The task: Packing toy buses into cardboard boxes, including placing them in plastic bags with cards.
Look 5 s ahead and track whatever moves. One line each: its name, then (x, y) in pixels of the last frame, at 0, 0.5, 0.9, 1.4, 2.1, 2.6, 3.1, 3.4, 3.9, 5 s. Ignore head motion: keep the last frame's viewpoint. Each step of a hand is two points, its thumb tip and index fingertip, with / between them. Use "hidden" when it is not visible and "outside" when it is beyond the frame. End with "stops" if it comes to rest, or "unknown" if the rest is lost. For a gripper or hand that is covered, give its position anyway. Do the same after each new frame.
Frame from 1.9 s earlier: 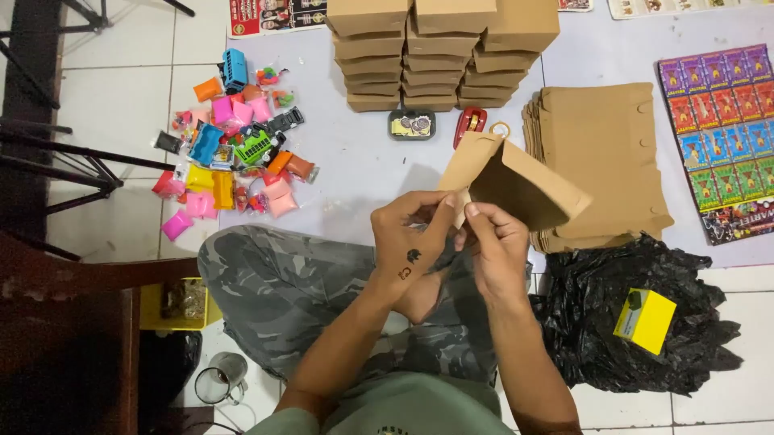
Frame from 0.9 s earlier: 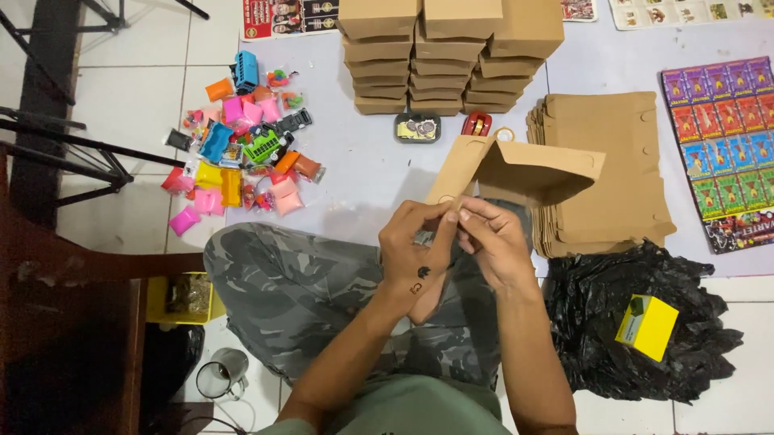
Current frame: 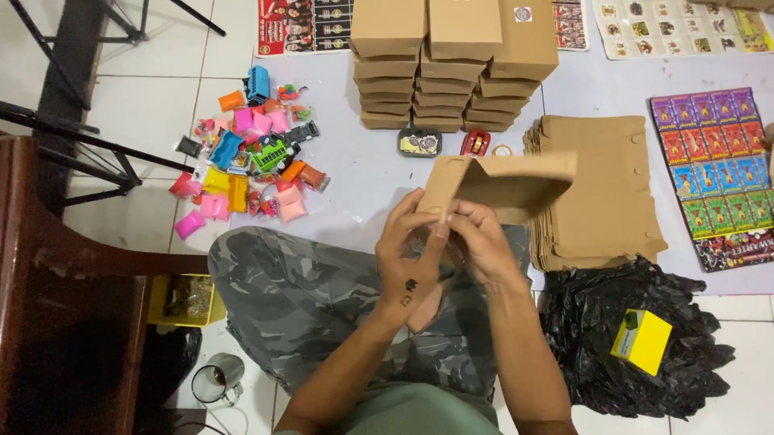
brown cardboard clamshell box: (493, 196) (461, 225) (462, 225) (459, 226) (417, 222) (434, 225) (486, 268) (489, 281) (455, 261) (395, 175)
left hand: (445, 222)/(439, 212) (399, 235)/(399, 248) (386, 235)/(390, 232) (383, 240)/(382, 221) (382, 240)/(389, 239) (383, 233)/(377, 228) (408, 247)/(419, 257) (406, 263)/(412, 282) (387, 247)/(382, 265) (343, 156)/(351, 146)
right hand: (446, 214)/(438, 219) (406, 246)/(403, 254) (395, 245)/(395, 254) (386, 253)/(385, 244) (393, 298)/(410, 304) (395, 328)/(405, 310) (584, 271)/(612, 213) (568, 272)/(573, 239) (541, 237)/(554, 194) (434, 193)/(449, 166)

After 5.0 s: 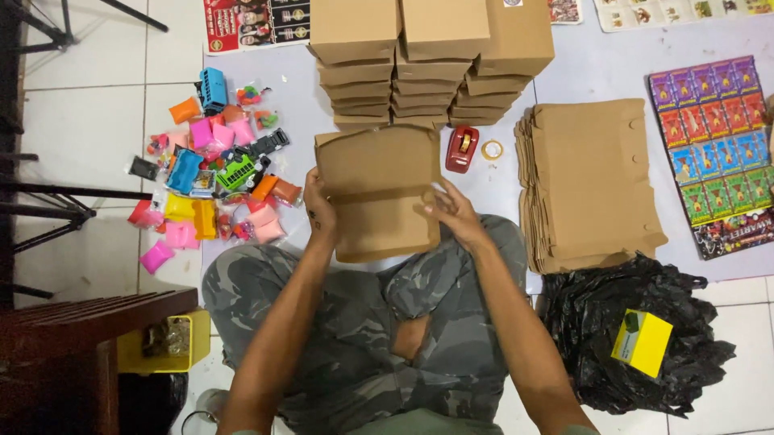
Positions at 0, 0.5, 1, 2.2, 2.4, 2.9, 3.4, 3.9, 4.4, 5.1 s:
brown cardboard clamshell box: (380, 193) (331, 186) (390, 164) (400, 160) (399, 163) (404, 163) (409, 166) (400, 157) (391, 144) (391, 144)
left hand: (322, 179)/(330, 165) (257, 179)/(254, 166) (329, 148)/(341, 135) (366, 160)/(341, 140) (368, 154)/(350, 138) (351, 151)/(364, 146) (354, 147)/(367, 142) (349, 143)/(360, 133) (356, 155)/(332, 126) (574, 228)/(590, 206)
right hand: (423, 210)/(437, 177) (400, 229)/(408, 191) (435, 194)/(438, 180) (431, 157)/(434, 141) (418, 141)/(419, 124) (427, 109)/(426, 99) (432, 105)/(439, 107) (424, 125)/(418, 75) (479, 227)/(480, 216) (641, 298)/(696, 299)

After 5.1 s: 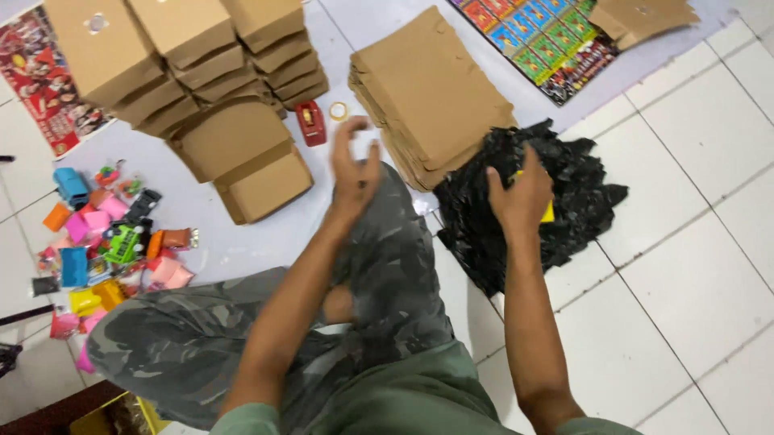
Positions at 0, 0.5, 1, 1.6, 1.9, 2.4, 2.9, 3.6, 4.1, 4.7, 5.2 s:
small yellow carton: (541, 203) (546, 194) (623, 201) (517, 192) (523, 198) (514, 205) stops
black plastic bag: hidden (496, 196) (516, 192) (411, 120) (344, 109) (273, 149) (203, 189) (213, 216) (172, 185) (204, 190) (192, 206)
left hand: (375, 143)/(367, 119) (494, 214)/(478, 200) (499, 197)/(490, 203) (344, 132)/(335, 130) (295, 156)/(280, 163) (258, 210)/(247, 222) (166, 210)/(104, 193) (162, 213)/(166, 209) (105, 203)/(101, 184) (145, 220)/(145, 198) (170, 246)/(142, 202)
right hand: (490, 172)/(526, 148) (528, 199)/(558, 199) (616, 208)/(612, 209) (502, 210)/(532, 201) (505, 216)/(550, 202) (346, 112)/(343, 107) (238, 179)/(211, 179) (225, 196)/(201, 191) (213, 131)/(178, 119) (272, 191)/(266, 188) (241, 199)/(226, 194)

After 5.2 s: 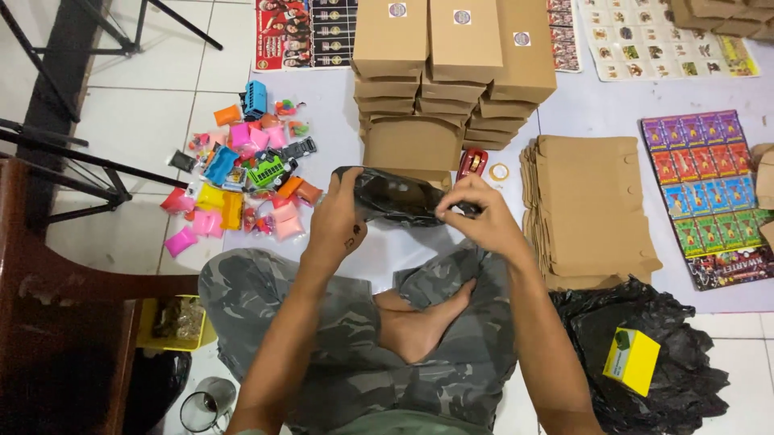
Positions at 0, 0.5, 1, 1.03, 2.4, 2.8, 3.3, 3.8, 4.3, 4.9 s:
black plastic bag: (399, 197) (433, 180) (415, 167) (416, 168) (470, 234) (463, 200) (447, 225) (450, 236) (448, 240) (449, 249)
orange clay packet: (289, 186) (289, 186) (289, 186) (289, 186) (289, 186) (289, 186) (289, 186) (292, 173) (261, 185) (239, 178)
left hand: (357, 217)/(362, 167) (377, 221)/(409, 183) (372, 205)/(394, 198) (371, 206)/(393, 199) (235, 155)/(234, 144) (274, 181)/(276, 178) (301, 185)/(300, 181) (294, 177)/(286, 177) (246, 177)/(253, 187) (248, 172)/(242, 179)
right hand: (442, 217)/(436, 207) (463, 185)/(486, 166) (451, 200)/(468, 172) (452, 199)/(468, 172) (541, 213)/(540, 200) (506, 215)/(510, 188) (489, 222)/(490, 200) (488, 233)/(485, 214) (484, 234)/(481, 218) (479, 231)/(474, 219)

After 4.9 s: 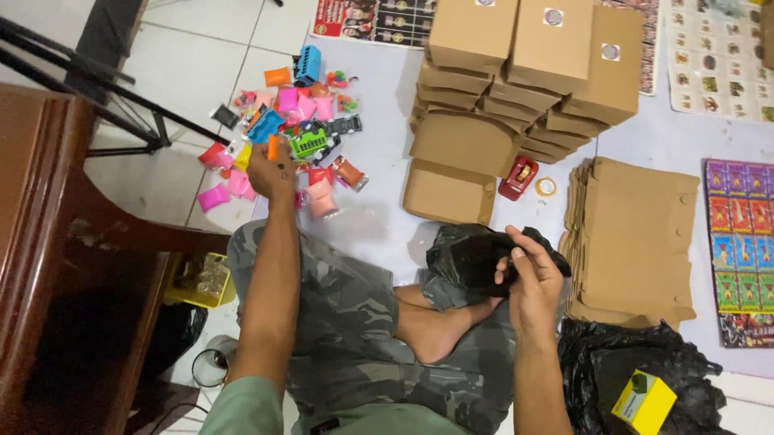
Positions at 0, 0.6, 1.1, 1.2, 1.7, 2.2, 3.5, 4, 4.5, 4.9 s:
black plastic bag: (481, 263) (476, 260) (464, 259) (464, 261) (459, 261) (419, 266) (412, 279) (376, 289) (401, 280) (405, 283)
orange clay packet: (273, 147) (283, 154) (284, 156) (284, 156) (298, 152) (429, 267) (433, 266) (432, 286) (444, 290) (447, 291)
blue toy bus: (265, 126) (265, 126) (265, 126) (265, 126) (265, 126) (265, 126) (265, 126) (264, 135) (272, 139) (279, 144)
left hand: (283, 143)/(276, 149) (290, 157)/(283, 154) (294, 163)/(280, 154) (291, 162)/(282, 152) (286, 156)/(295, 146) (436, 258)/(436, 252) (254, 155)/(243, 154) (267, 153)/(245, 155) (267, 149)/(252, 157) (275, 157)/(259, 159)
right hand: (517, 251)/(515, 238) (516, 249)/(512, 238) (511, 247)/(508, 237) (512, 250)/(509, 239) (488, 257)/(481, 237) (438, 271)/(430, 269) (429, 277)/(422, 269) (430, 276)/(420, 288) (446, 272)/(429, 279) (446, 274)/(429, 283)

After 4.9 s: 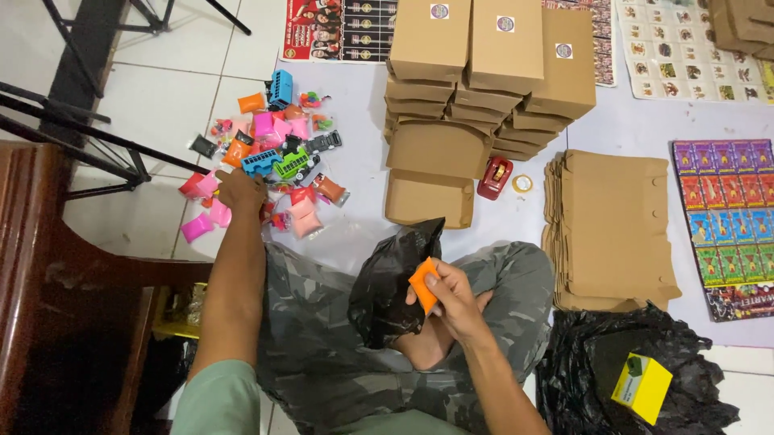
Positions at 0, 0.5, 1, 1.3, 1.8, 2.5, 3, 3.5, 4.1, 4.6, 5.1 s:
black plastic bag: (391, 284) (383, 292) (372, 302) (359, 315) (359, 294) (330, 258) (335, 277) (366, 274) (437, 297) (472, 294) (432, 281)
orange clay packet: (424, 285) (424, 289) (409, 291) (383, 288) (342, 229) (348, 215) (359, 218) (384, 213) (460, 219) (494, 222) (503, 241)
blue and white picture card pack: hidden hidden hidden (242, 166) (268, 207) (319, 246) (332, 241) (374, 239) (453, 244) (492, 248) (517, 243)
left hand: (258, 175)/(243, 179) (264, 182)/(234, 178) (251, 170)/(233, 170) (243, 171)/(236, 169) (270, 217)/(269, 192) (311, 235)/(329, 227) (314, 232)/(314, 217) (377, 231)/(359, 210) (464, 233)/(449, 210) (504, 241)/(487, 210) (498, 246)/(504, 216)
right hand: (429, 271)/(414, 282) (428, 277)/(414, 284) (414, 278)/(398, 282) (385, 276)/(369, 274) (343, 232)/(342, 219) (351, 226)/(346, 218) (363, 228)/(358, 208) (400, 233)/(385, 214) (480, 239)/(460, 216) (509, 253)/(493, 225) (535, 240)/(499, 235)

